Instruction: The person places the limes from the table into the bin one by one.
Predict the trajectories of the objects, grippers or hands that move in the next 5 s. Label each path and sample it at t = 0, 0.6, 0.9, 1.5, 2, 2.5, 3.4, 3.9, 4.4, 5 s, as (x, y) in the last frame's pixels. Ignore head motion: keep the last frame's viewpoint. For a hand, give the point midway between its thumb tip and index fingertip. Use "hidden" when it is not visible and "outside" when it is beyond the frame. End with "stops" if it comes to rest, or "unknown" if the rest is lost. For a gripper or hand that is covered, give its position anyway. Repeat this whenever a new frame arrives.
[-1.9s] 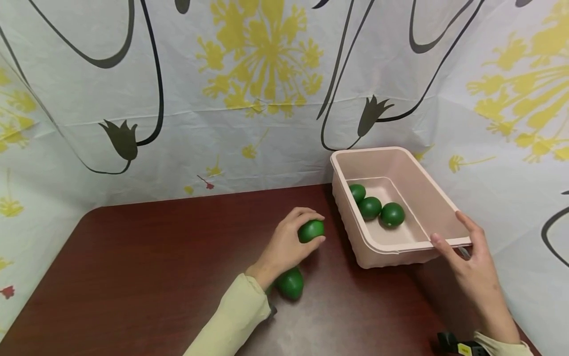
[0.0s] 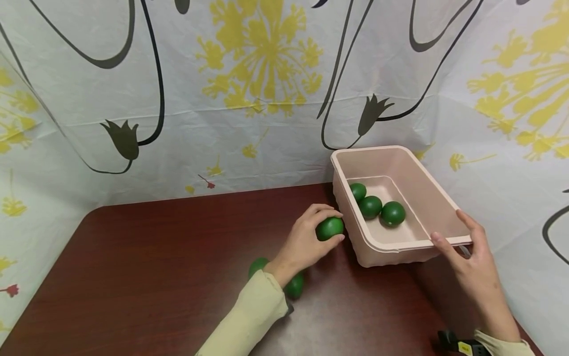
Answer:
green lime: (330, 228) (332, 229) (334, 230) (342, 229) (343, 227) (340, 221) (352, 213) (361, 209) (370, 209) (376, 209)
left hand: (349, 227) (351, 227) (353, 227) (361, 227) (362, 225) (359, 217) (371, 209) (378, 205) (389, 208) (395, 205)

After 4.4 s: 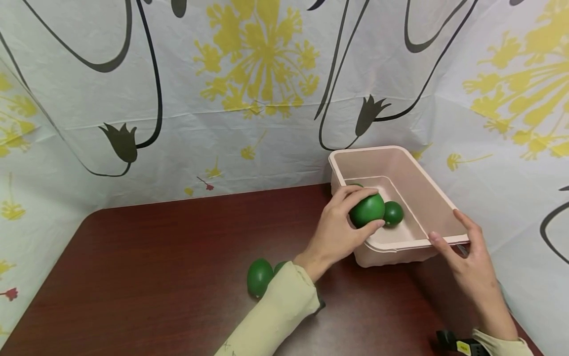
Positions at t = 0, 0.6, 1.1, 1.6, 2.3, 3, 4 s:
green lime: (367, 210) (373, 209) (378, 210) (380, 212) (381, 217) (400, 236) (400, 236)
left hand: (386, 208) (391, 205) (395, 206) (396, 209) (394, 213) (389, 212) (358, 215)

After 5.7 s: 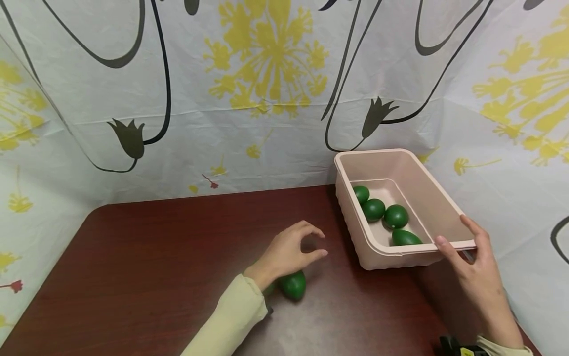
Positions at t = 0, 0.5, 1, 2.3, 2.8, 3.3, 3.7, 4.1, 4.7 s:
green lime: (293, 285) (293, 285) (293, 285) (293, 277) (296, 268) (302, 261) (304, 255) (305, 249) (308, 243)
left hand: (331, 246) (326, 254) (318, 268) (308, 280) (311, 270) (316, 262) (319, 255) (320, 249) (323, 243)

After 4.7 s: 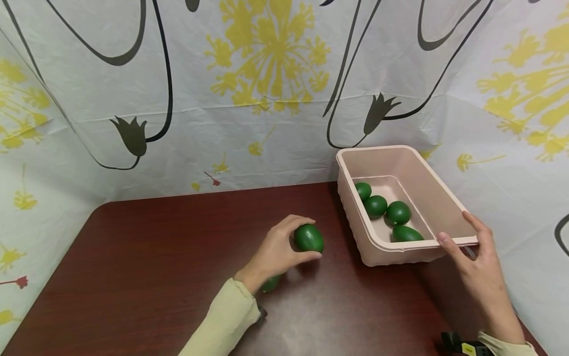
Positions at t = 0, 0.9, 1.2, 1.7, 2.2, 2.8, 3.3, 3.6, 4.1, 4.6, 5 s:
green lime: (309, 239) (318, 236) (321, 237) (324, 236) (327, 234) (331, 235) (336, 235) (339, 233) (344, 230) (344, 226) (347, 218)
left hand: (324, 240) (334, 237) (336, 238) (339, 237) (342, 234) (347, 235) (352, 234) (354, 232) (359, 229) (359, 223) (361, 216)

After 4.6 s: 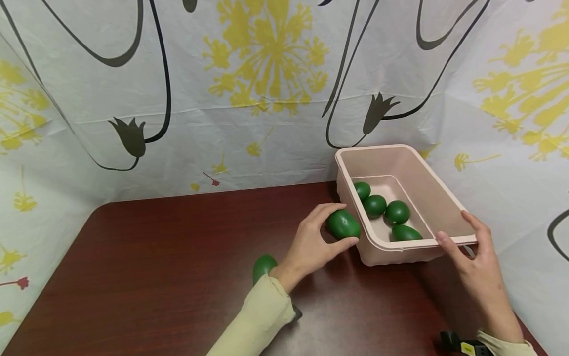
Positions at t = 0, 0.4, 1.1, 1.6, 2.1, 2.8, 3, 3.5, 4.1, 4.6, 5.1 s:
green lime: (343, 225) (346, 218) (358, 215) (366, 215) (370, 215) (378, 214) (379, 214) (383, 214) (386, 216) (387, 217) (380, 232)
left hand: (358, 223) (360, 216) (374, 212) (382, 214) (385, 214) (393, 212) (395, 212) (398, 211) (401, 213) stops

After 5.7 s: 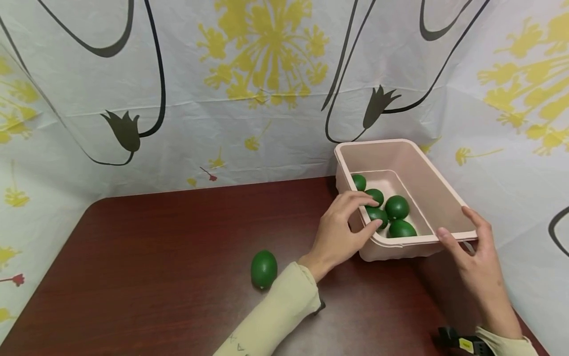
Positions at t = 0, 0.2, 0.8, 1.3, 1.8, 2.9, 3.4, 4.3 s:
left hand: (385, 214) (377, 215) (361, 223) (343, 229) (326, 236) (300, 252) (298, 260) (289, 275)

